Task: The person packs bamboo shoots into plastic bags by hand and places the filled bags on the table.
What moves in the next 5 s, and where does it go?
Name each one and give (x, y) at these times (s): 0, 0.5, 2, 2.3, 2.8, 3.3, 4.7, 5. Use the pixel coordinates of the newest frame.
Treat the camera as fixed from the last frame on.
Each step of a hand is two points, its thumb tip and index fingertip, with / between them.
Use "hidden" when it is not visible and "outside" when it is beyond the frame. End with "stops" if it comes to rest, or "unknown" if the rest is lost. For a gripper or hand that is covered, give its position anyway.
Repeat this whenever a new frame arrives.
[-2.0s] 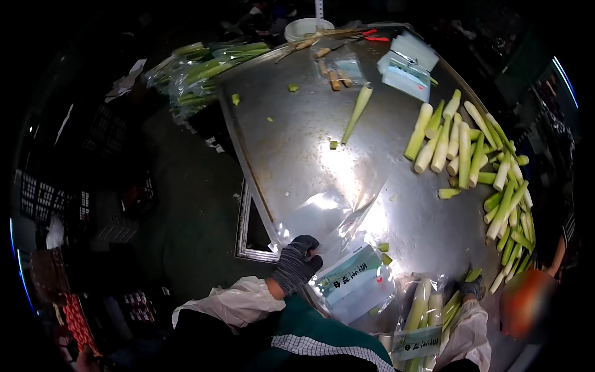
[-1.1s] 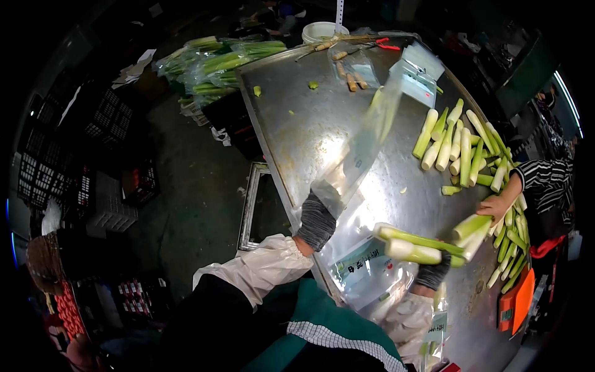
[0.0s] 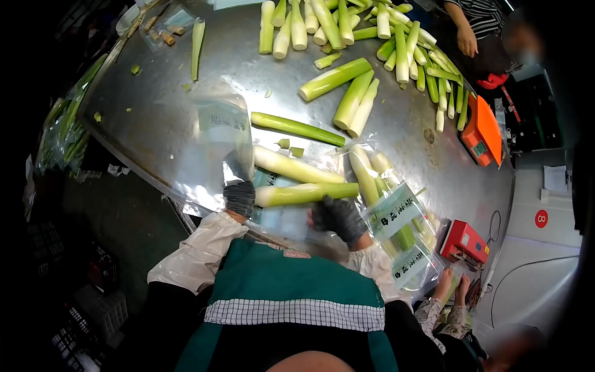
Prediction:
clear plastic bag with teal label: (224, 130) (170, 132) (201, 133) (220, 125) (225, 141) (223, 135) (246, 120) (260, 120)
bunch of three peeled bamboo shoots: (299, 166) (292, 163) (333, 177) (286, 197) (292, 189) (295, 182) (291, 184) (290, 173)
left hand: (242, 171)/(235, 156) (190, 167)/(194, 148) (214, 168)/(213, 157) (236, 161)/(235, 154) (250, 168)/(251, 160) (263, 180)/(253, 165) (262, 167)/(266, 158) (283, 169)/(284, 156)
right hand: (327, 196)/(317, 202) (316, 136)/(315, 122) (340, 237)/(339, 199) (313, 251)/(308, 193) (317, 229)/(296, 203) (300, 195)/(302, 174) (298, 213)/(309, 182) (283, 180)/(300, 166)

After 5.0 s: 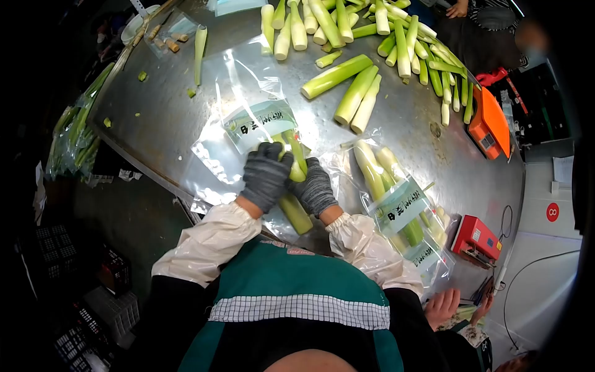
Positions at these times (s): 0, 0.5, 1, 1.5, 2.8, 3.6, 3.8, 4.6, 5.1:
clear plastic bag with teal label: (258, 121) (260, 123) (260, 124) (256, 123) (435, 218) (419, 207) stops
bunch of three peeled bamboo shoots: (292, 172) (287, 177) (289, 176) (313, 94) (417, 193) (412, 197) stops
clear plastic bag with teal label: (285, 176) (285, 176) (285, 176) (285, 176) (285, 176) (287, 175) (289, 174) (264, 144) (181, 125)
left hand: (285, 168)/(285, 156) (254, 167)/(255, 170) (257, 169)/(257, 173) (176, 101)/(184, 109) (443, 263)/(441, 268) (284, 198)/(291, 183) (284, 188)/(288, 176) (253, 194)/(237, 168) (196, 196)/(195, 183)
right hand: (285, 179)/(302, 166) (308, 150)/(313, 152) (305, 156)/(306, 157) (330, 90)/(324, 95) (489, 237)/(485, 233) (357, 205)/(362, 197) (333, 217)/(334, 214) (239, 173)/(253, 183) (232, 201)/(236, 190)

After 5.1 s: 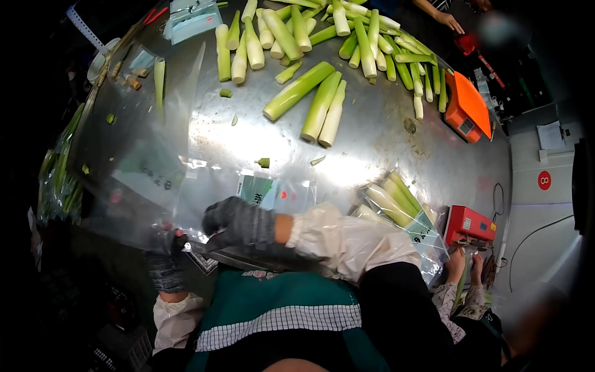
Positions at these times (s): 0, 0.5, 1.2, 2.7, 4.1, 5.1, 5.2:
clear plastic bag with teal label: (152, 172) (144, 159) (199, 153) (215, 170) (231, 160) stops
bunch of three peeled bamboo shoots: (316, 102) (312, 107) (308, 113) (284, 203) (271, 195) (270, 212) (268, 210)
left hand: (179, 239)/(176, 226) (129, 224)/(125, 219) (178, 198)/(177, 187) (239, 187)/(233, 194) (242, 215)/(230, 202) (241, 208)/(238, 203) (243, 208)/(239, 203)
right hand: (210, 245)/(213, 233) (342, 82)/(318, 70) (341, 96)/(322, 84) (293, 250)/(305, 222) (277, 193)/(281, 185) (297, 248)/(294, 242) (293, 241)/(291, 239)

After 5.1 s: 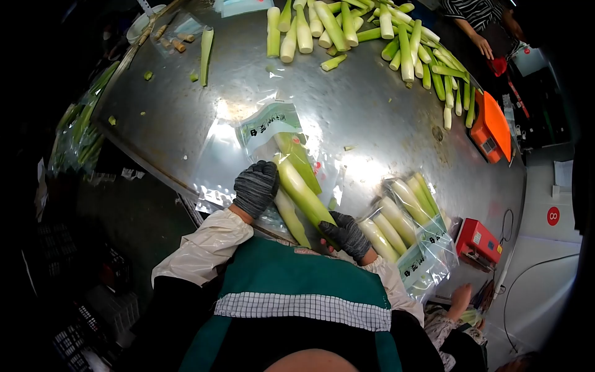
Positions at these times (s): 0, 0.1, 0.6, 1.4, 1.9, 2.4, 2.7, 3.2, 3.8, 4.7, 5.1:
clear plastic bag with teal label: (270, 128) (269, 126) (267, 132) (276, 129) (275, 128) (274, 127) (271, 127) (270, 129) (307, 80) (356, 112) (368, 114)
bunch of three peeled bamboo shoots: (299, 186) (298, 184) (291, 182) (288, 160) (284, 154) (282, 145) (278, 141) (279, 144) (303, 92) (362, 123) (375, 120)
left hand: (273, 176)/(271, 171) (275, 176)/(273, 170) (271, 184)/(263, 177) (276, 193)/(274, 186) (271, 191)/(268, 184) (277, 192)/(274, 184) (273, 189)/(268, 184) (263, 171)/(265, 174) (212, 37)/(228, 65) (337, 78)/(336, 98) (367, 80)/(364, 101)
right hand: (322, 223)/(318, 219) (319, 216)/(316, 215) (316, 202)/(323, 196) (292, 203)/(298, 198) (278, 210)/(281, 203) (278, 187)/(279, 179) (278, 185)/(281, 186) (311, 163)/(312, 169) (446, 69)/(435, 85) (469, 114)/(460, 122) (478, 117)/(470, 124)

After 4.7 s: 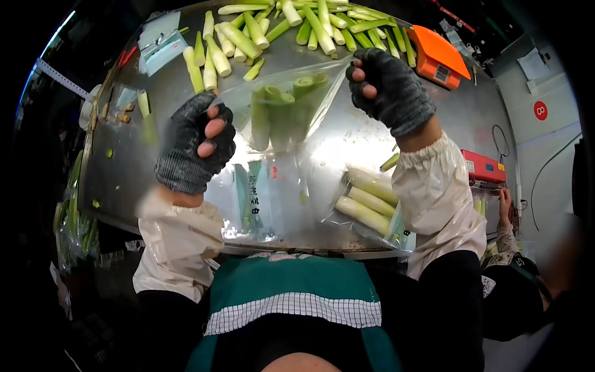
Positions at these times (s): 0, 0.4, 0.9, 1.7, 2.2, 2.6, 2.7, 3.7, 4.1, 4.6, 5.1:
clear plastic bag with teal label: (279, 104) (290, 100) (301, 104) (358, 95) (443, 158) (436, 175) (433, 174) (433, 174) (433, 174) hidden hidden
bunch of three peeled bamboo shoots: (282, 112) (292, 103) (299, 109) (360, 99) (428, 151) (434, 157) (432, 156) (432, 156) (432, 156) hidden hidden
short green bamboo shoot offcut: (390, 162) (390, 162) (390, 162) (390, 162) (390, 162) (390, 162) (396, 158) (302, 114) stops
left hand: (210, 92)/(211, 109) (229, 79)/(230, 98) (239, 80)/(242, 89) (244, 98)/(259, 115) (240, 140)/(249, 152) (358, 163)/(356, 160) (383, 165)/(385, 163) (224, 217)/(206, 197) (261, 243)/(242, 201) (260, 236)/(242, 202) (261, 235)/(244, 203)
right hand: (363, 46)/(357, 59) (375, 43)/(370, 54) (380, 54)/(375, 63) (431, 61)/(427, 50) (488, 175)/(486, 167) (464, 221)/(466, 208) (464, 223)/(465, 207) (440, 210)/(441, 201) (298, 220)/(300, 201) (300, 227)/(304, 203) (312, 208)/(312, 189)

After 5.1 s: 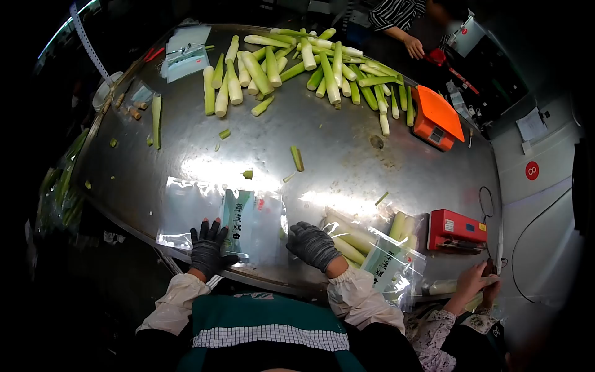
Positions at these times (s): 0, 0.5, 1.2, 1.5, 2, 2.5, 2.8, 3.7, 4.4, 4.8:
left hand: (236, 261)/(226, 228) (194, 237)/(184, 216) (180, 236)/(165, 219) (180, 235)/(165, 217) (176, 235)/(164, 217) (172, 234)/(164, 219) (179, 234)/(166, 214) (177, 225)/(167, 210) (176, 229)/(167, 210) (175, 232)/(167, 211)
right hand: (288, 246)/(291, 229) (334, 167)/(344, 155) (326, 90)/(336, 75) (328, 93)/(336, 80) (355, 94)/(347, 94) (299, 106)/(295, 106) (308, 71)/(310, 59) (303, 58)/(309, 46) (309, 53)/(308, 42) (309, 57)/(300, 44)

